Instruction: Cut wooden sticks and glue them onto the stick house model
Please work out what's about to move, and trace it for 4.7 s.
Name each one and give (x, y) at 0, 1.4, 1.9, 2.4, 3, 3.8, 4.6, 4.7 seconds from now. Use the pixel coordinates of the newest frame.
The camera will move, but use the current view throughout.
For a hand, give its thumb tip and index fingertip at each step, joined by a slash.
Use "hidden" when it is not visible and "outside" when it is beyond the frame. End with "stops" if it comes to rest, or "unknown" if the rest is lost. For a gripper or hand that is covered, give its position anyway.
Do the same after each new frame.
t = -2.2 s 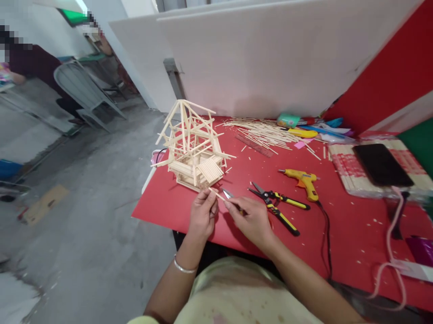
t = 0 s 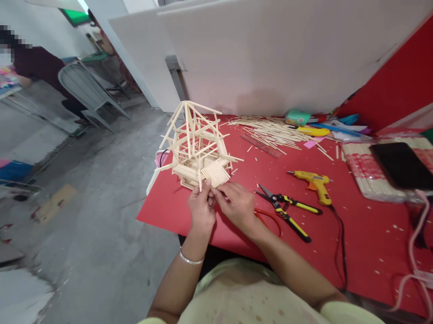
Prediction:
yellow hot glue gun: (315, 183) (270, 162) (224, 162) (224, 166) (223, 168) (218, 163) (271, 164) (290, 171)
short wooden stick: (208, 182) (213, 190) (208, 187) (208, 187) (208, 189) (205, 182) stops
left hand: (210, 182)/(207, 190) (219, 198)/(215, 195) (212, 196)/(210, 196) (211, 197)/(209, 197) (211, 198)/(209, 198) (209, 191)/(208, 193) (210, 187)/(210, 189) (209, 186)/(210, 189)
right hand: (217, 193)/(217, 194) (264, 186)/(276, 171) (234, 173)/(237, 159) (235, 176)/(236, 160) (236, 177)/(236, 162) (233, 171)/(232, 157) (262, 182)/(278, 174) (281, 189)/(295, 183)

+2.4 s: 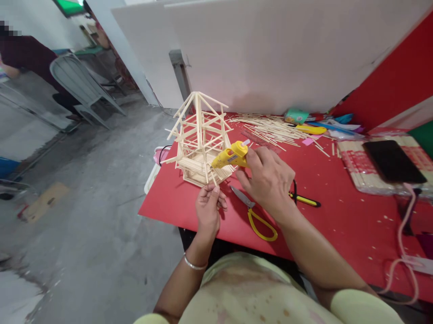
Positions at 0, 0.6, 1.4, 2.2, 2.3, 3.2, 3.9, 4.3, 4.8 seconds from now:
yellow hot glue gun: (233, 156) (234, 157) (230, 152) (276, 156) (291, 164) (315, 176) stops
left hand: (218, 188)/(215, 189) (217, 190)/(214, 190) (215, 183)/(213, 185) (217, 178)/(216, 181) (216, 177)/(216, 181) stops
right hand: (242, 166)/(243, 151) (243, 167)/(243, 153) (241, 161)/(239, 148) (267, 174)/(282, 166) (284, 182)/(297, 176) (226, 183)/(228, 174) stops

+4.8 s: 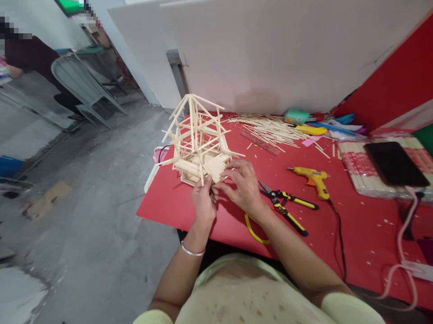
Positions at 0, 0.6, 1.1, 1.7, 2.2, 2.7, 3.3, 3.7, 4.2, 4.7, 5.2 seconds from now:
small wooden stick piece: (249, 146) (249, 146) (249, 146) (249, 146) (249, 146) (249, 146) (249, 146) (249, 146) (249, 146) (243, 178) (212, 180)
left hand: (212, 176)/(212, 182) (210, 177)/(212, 185) (210, 176)/(211, 184) (209, 181)/(212, 187) (208, 186)/(207, 195) (208, 188)/(208, 196) (227, 192)/(225, 198) (245, 188)/(244, 200) (247, 187)/(248, 196) (206, 190)/(202, 191) (208, 185)/(205, 190)
right hand: (220, 184)/(222, 176) (217, 182)/(206, 172) (218, 183)/(207, 172) (220, 183)/(206, 172) (219, 184)/(206, 174) (222, 185)/(209, 173) (244, 192)/(240, 191) (266, 179)/(264, 181) unknown

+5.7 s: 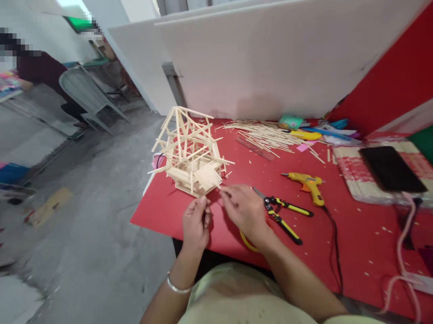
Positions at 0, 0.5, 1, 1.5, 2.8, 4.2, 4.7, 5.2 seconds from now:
small wooden stick piece: (219, 188) (253, 168) stops
thin wooden stick: hidden hidden hidden (283, 158) (201, 193) (205, 196) (206, 199) (205, 206)
left hand: (206, 198)/(208, 205) (250, 186)/(249, 186) (250, 181)/(249, 184) (252, 184)/(250, 187) (197, 193)/(199, 196) (205, 198)/(206, 201) (206, 202)/(206, 203) (202, 204)/(201, 207)
right hand: (228, 193)/(224, 190) (266, 164)/(267, 164) (278, 158)/(277, 154) (284, 157)/(280, 154) (210, 208)/(207, 208) (217, 212)/(211, 213) (217, 217)/(212, 218) (221, 216)/(216, 207)

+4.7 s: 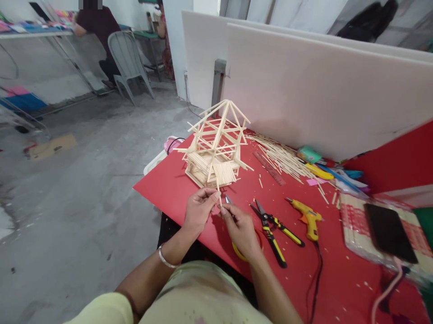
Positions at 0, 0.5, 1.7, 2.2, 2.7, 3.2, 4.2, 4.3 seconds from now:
left hand: (219, 194)/(217, 195) (215, 194)/(211, 197) (217, 194)/(213, 197) (221, 186)/(217, 192) (220, 182)/(215, 187) (220, 181)/(213, 188) (221, 186)/(217, 190) (221, 186)/(217, 190)
right hand: (224, 211)/(218, 210) (228, 211)/(224, 202) (227, 218)/(221, 217) (225, 211)/(220, 215) (223, 202)/(217, 205) stops

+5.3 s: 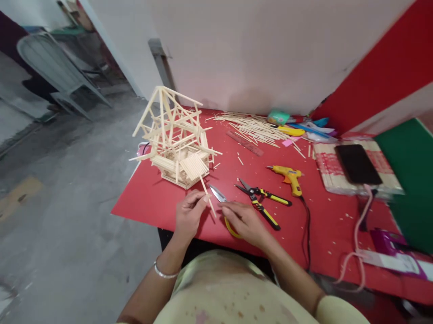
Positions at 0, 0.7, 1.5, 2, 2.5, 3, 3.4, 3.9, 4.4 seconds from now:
black and yellow cutting pliers: (256, 197) (269, 202) (247, 206) (249, 208) (248, 209) (246, 212) (255, 213) (261, 215) (279, 202)
thin wooden stick: (208, 196) (226, 198) (235, 194) (239, 197) (240, 198) (238, 201) (230, 197) (228, 190) (222, 188)
left hand: (209, 197)/(211, 197) (228, 202)/(229, 202) (232, 207)/(235, 205) (231, 208)/(233, 215) (233, 212)/(236, 213) (231, 219)/(233, 221) (224, 206)/(228, 209) (235, 191)/(233, 178) (224, 190)/(223, 189)
right hand: (228, 210)/(222, 210) (274, 214)/(269, 196) (253, 216)/(250, 196) (254, 219)/(246, 200) (257, 220)/(244, 201) (256, 223)/(241, 205) (263, 227)/(249, 211) (276, 241)/(257, 229) (272, 214)/(271, 210)

